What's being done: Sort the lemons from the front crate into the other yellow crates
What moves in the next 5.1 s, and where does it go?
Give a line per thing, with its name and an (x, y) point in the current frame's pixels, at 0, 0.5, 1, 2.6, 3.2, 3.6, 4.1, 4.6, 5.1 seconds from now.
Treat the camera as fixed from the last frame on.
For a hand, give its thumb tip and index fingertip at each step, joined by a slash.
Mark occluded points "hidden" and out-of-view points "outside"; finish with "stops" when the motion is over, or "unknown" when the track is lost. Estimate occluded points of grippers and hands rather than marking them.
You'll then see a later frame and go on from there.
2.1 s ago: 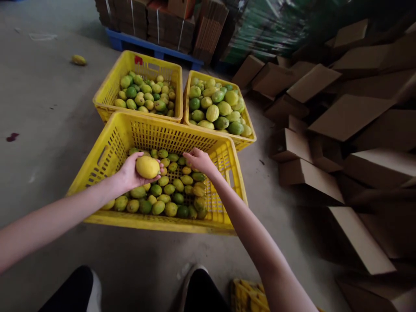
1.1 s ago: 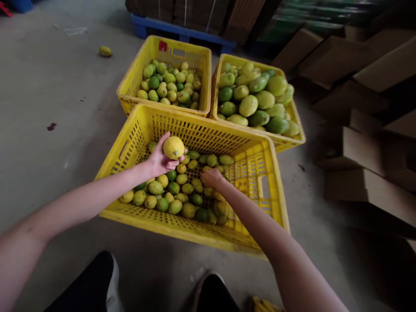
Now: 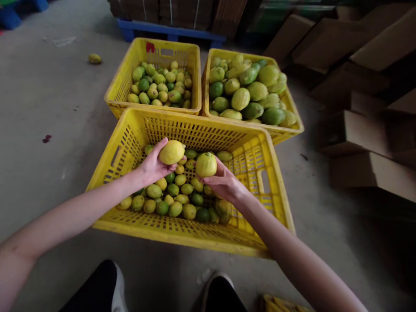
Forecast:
yellow lemon: (172, 153) (176, 156) (163, 153) (167, 154) (188, 156) (191, 153) (202, 172) (201, 161) (215, 160)
yellow-green lemon: (206, 166) (203, 166) (219, 163) (163, 175) (168, 151) (169, 145) (162, 165) (161, 153) (171, 160)
left hand: (169, 136)/(181, 146) (178, 157)/(183, 147) (165, 142)/(176, 146) (170, 160)/(178, 152) (177, 161)/(174, 145) (170, 148)/(169, 136) (169, 142)/(171, 159) (160, 142)/(168, 144) (176, 142)/(175, 154)
right hand: (203, 181)/(204, 158) (198, 182)/(203, 161) (224, 156)/(214, 160) (161, 187)/(161, 158) (183, 163)/(188, 149) (190, 159)/(199, 148) (202, 148)/(199, 160) (206, 149)/(198, 146) (221, 149)/(216, 148)

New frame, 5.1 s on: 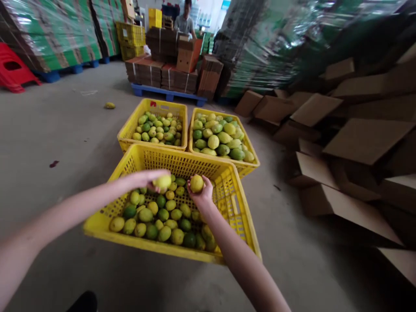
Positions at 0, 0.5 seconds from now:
left hand: (167, 168)/(166, 177) (117, 157)/(119, 155)

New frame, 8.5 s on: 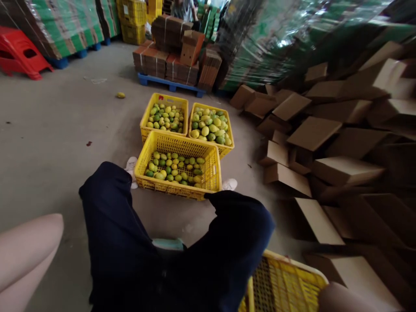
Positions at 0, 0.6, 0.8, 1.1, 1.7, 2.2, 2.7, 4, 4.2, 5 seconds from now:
bright yellow lemon: hidden hidden hidden (191, 170) (172, 176) (170, 160) (187, 148) (192, 145) (193, 144) (187, 147)
green lemon: hidden hidden hidden hidden hidden hidden (212, 143) (206, 146) (206, 146) (205, 153)

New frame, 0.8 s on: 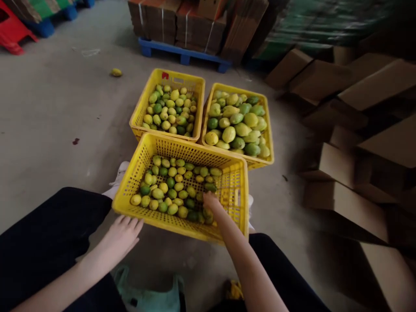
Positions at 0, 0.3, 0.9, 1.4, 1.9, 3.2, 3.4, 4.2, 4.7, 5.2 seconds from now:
bright yellow lemon: hidden (198, 195) (154, 246) (149, 217) (184, 197) (195, 197) (197, 197) (185, 189) (180, 185) (178, 199)
green lemon: hidden hidden hidden hidden (241, 186) (228, 209) (229, 211) (222, 202) (216, 197) (218, 216)
left hand: (138, 236)/(144, 224) (154, 230)/(157, 214) (161, 236)/(167, 238) (151, 200)/(159, 221) (186, 194)/(183, 190) (202, 211)/(203, 189) (205, 217)/(201, 184) (182, 173)/(203, 183) (178, 172)/(184, 166) (176, 187)/(183, 176)
right hand: (203, 203)/(201, 198) (195, 194)/(196, 193) (200, 195)/(201, 191) (190, 194)/(193, 186) (247, 187)/(232, 179) (212, 216)/(229, 195) (217, 222)/(229, 196) (230, 189)/(221, 183) (222, 185)/(221, 180) (229, 204)/(223, 198)

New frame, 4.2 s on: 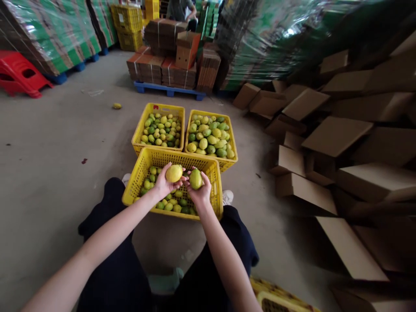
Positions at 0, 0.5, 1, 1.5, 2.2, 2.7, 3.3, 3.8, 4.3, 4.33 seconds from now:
bright yellow lemon: (174, 173) (171, 175) (170, 184) (173, 186) (173, 187) (173, 186) (175, 185) (167, 175) stops
green lemon: (196, 179) (194, 180) (196, 192) (193, 193) (192, 195) (192, 194) (194, 192) (181, 180) hidden hidden
left hand: (171, 164)/(183, 169) (169, 167)/(173, 163) (169, 176)/(173, 170) (170, 177)/(175, 172) (170, 178)/(173, 175) (170, 178)/(176, 173) (171, 177)/(177, 171) (165, 169)/(168, 164) (160, 170)/(162, 164) (161, 171)/(163, 166)
right hand: (199, 171)/(194, 169) (197, 172)/(195, 169) (202, 183)/(198, 181) (200, 186)/(197, 181) (197, 187)/(196, 183) (200, 185)/(195, 181) (205, 185)/(197, 177) (184, 174)/(180, 169) (200, 161)/(194, 158) (202, 162)/(196, 157)

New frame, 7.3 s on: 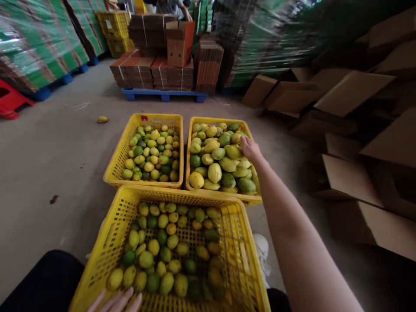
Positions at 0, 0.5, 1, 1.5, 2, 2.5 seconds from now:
partly filled yellow plastic crate: (174, 256) (174, 256) (174, 256) (165, 243) (159, 278) outside
right hand: (244, 133)/(239, 137) outside/(205, 300) outside outside outside outside

